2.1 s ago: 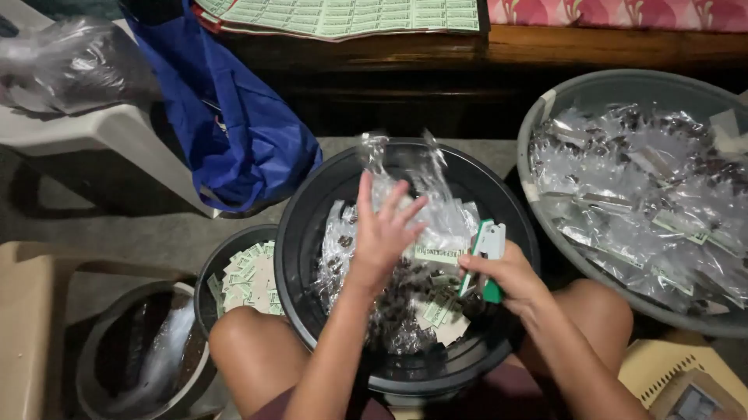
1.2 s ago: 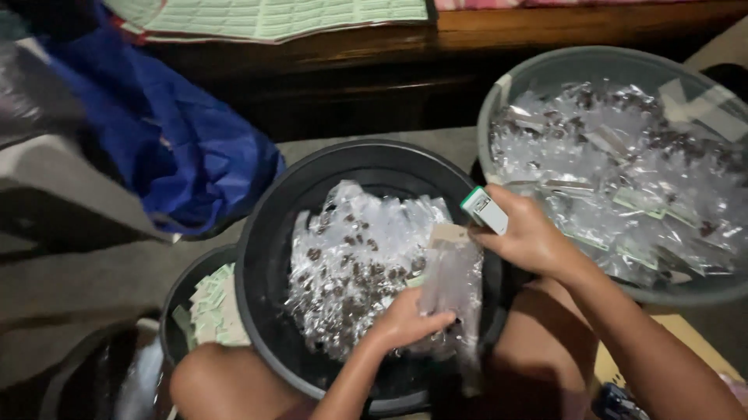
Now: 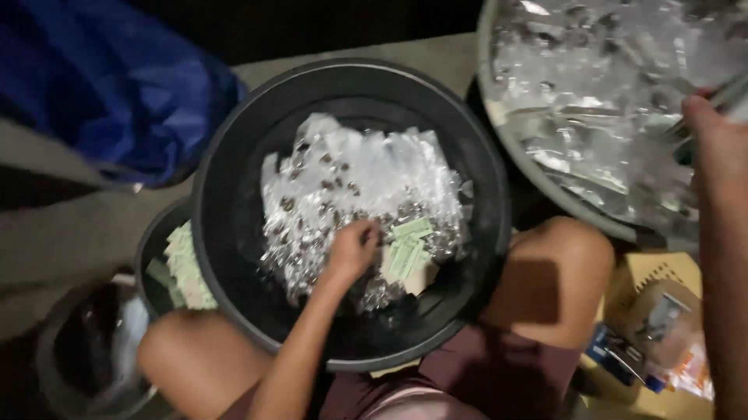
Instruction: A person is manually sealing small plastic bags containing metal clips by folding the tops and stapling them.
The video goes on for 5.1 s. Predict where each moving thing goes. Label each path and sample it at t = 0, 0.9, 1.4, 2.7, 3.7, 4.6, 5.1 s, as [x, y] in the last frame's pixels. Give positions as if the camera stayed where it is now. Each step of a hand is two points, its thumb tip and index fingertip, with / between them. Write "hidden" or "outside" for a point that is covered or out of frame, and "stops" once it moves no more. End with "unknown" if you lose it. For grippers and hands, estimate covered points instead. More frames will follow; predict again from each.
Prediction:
green and white stapler: [713, 117] [448, 193] [501, 161] [440, 159] [428, 148] [496, 145] [489, 150]
green paper label: hidden [419, 223] [448, 175] [378, 194] [395, 209] [446, 160] [433, 167]
bunch of clear packets with dark pieces: hidden hidden hidden [359, 241] [396, 241] [411, 177] [411, 182]
left hand: [373, 235]/[380, 234] [422, 211]/[424, 204] [354, 165]/[357, 161] [368, 197]/[376, 204] [413, 222]/[400, 203] [353, 128]/[337, 117] [316, 124]/[314, 128]
right hand: [687, 98]/[697, 111] [435, 213]/[442, 188] [472, 174]/[477, 170] [387, 194]/[406, 167] [409, 138]/[416, 154] [464, 161]/[471, 153] [459, 166]/[464, 158]

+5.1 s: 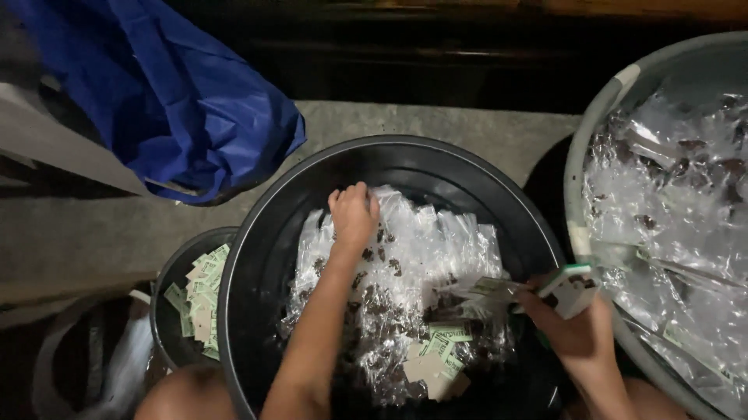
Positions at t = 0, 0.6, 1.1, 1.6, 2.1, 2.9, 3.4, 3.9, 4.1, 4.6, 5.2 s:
green and white stapler: [566, 291] [548, 306] [540, 374] [502, 343] [493, 337] [488, 348] outside outside outside outside outside
green paper label: [493, 288] [476, 302] [451, 368] [435, 339] [424, 338] outside outside outside outside outside outside
bunch of clear packets with dark pieces: [465, 297] [449, 316] [432, 393] [417, 362] [414, 408] outside outside outside outside outside outside
left hand: [370, 196]/[367, 199] [398, 243]/[400, 238] [350, 341]/[383, 326] [373, 383]/[382, 388] [378, 407]/[392, 418] outside outside outside outside/[347, 407] outside outside
right hand: [526, 297]/[532, 289] [508, 312]/[518, 303] [487, 378]/[509, 367] [471, 348]/[493, 344] [461, 349]/[482, 342] [446, 374]/[448, 347] outside outside/[473, 404] outside/[473, 399] outside outside

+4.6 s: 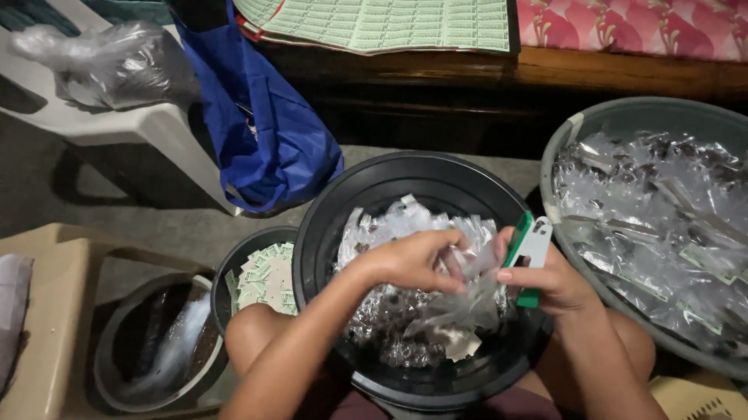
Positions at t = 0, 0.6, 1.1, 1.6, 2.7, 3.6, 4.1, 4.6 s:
green and white stapler: [528, 251] [546, 246] [552, 239] [527, 199] [538, 208] [528, 261] [550, 248] [550, 247]
green paper label: [477, 286] [500, 280] [483, 248] [469, 210] [478, 237] [483, 267] [503, 255] [504, 249]
bunch of clear packets with dark pieces: [465, 294] [482, 276] [457, 254] [452, 233] [466, 271] [470, 289] [469, 256] [477, 245]
left hand: [460, 294]/[468, 263] [463, 253]/[451, 240] [442, 199]/[443, 190] [451, 251]/[437, 211] [464, 254]/[458, 240] [456, 275]/[461, 259] [398, 233]/[391, 231] [414, 211]/[409, 215]
right hand: [496, 279]/[497, 257] [518, 271]/[521, 253] [503, 256]/[523, 224] [486, 210]/[503, 188] [513, 198]/[507, 206] [502, 272]/[518, 268] [524, 256]/[531, 245] [520, 252]/[527, 243]

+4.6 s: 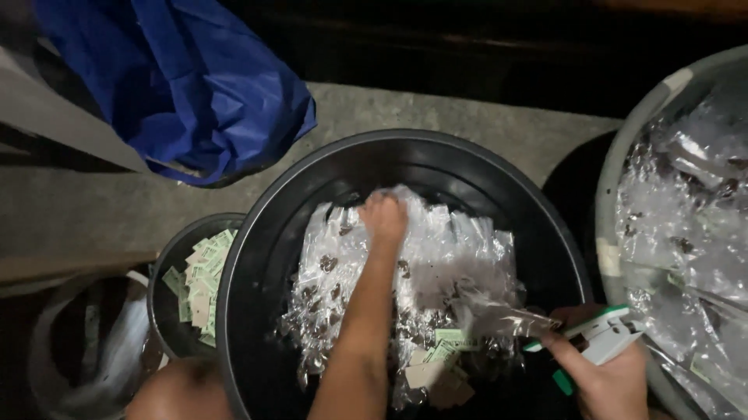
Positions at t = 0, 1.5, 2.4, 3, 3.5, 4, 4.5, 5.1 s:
green and white stapler: [594, 338] outside outside outside outside [567, 338] [528, 326] [576, 335]
green paper label: [520, 321] [494, 403] outside outside outside outside [464, 409] [436, 385]
bunch of clear packets with dark pieces: [482, 306] outside outside outside outside outside outside outside
left hand: [401, 202]/[395, 205] outside outside outside outside outside/[444, 417] outside/[440, 407] [413, 398]/[396, 387]
right hand: [545, 334]/[558, 319] [508, 405]/[541, 412] outside outside outside/[564, 413] [536, 322]/[539, 318] [502, 301]/[507, 329] [541, 319]/[546, 327]

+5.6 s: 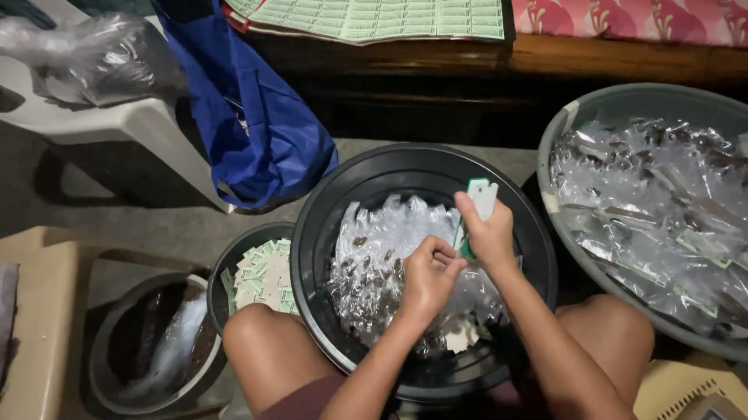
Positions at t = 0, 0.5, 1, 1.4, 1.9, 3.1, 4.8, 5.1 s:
green and white stapler: [478, 204] [514, 232] [492, 254] [491, 254] [494, 250] [521, 270] [745, 243] [679, 235]
green paper label: [456, 257] [448, 238] [465, 244] [461, 241] [452, 248] [481, 272] hidden hidden
bunch of clear packets with dark pieces: [470, 286] [443, 262] [458, 252] [457, 252] [450, 256] [473, 288] [711, 276] hidden
left hand: [464, 262]/[453, 255] [430, 246]/[417, 241] [476, 280]/[439, 217] [446, 257]/[452, 242] [445, 262]/[449, 234] [479, 289]/[485, 267] [415, 318]/[417, 316] [435, 293]/[436, 290]
right hand: [459, 198]/[469, 214] [476, 250]/[498, 239] [471, 267]/[483, 253] [474, 265]/[486, 256] [470, 266]/[483, 253] [487, 274]/[499, 269] outside unknown

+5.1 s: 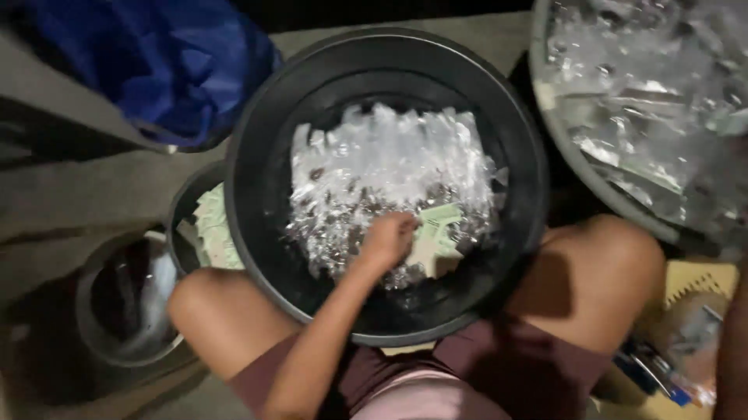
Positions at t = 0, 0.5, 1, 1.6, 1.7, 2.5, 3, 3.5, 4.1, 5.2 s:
green and white stapler: [718, 131] [546, 144] [480, 156] [541, 104] [541, 100] [544, 112] [547, 112] [484, 126] [489, 140] [465, 158]
green paper label: hidden hidden [425, 241] [471, 128] [471, 128] [468, 134] [472, 133] [422, 139] [396, 169] [426, 209]
clear packet with dark pieces: hidden hidden hidden hidden hidden [342, 173] [371, 160] [361, 131] [383, 194] [427, 237]
left hand: [411, 233]/[413, 229] [422, 261]/[418, 236] [416, 244]/[414, 235] [348, 143]/[343, 141] [336, 160]/[341, 161] [347, 154]/[338, 151] [370, 151]/[367, 144] [371, 114]/[352, 112] [415, 188]/[401, 146] [438, 217]/[426, 207]

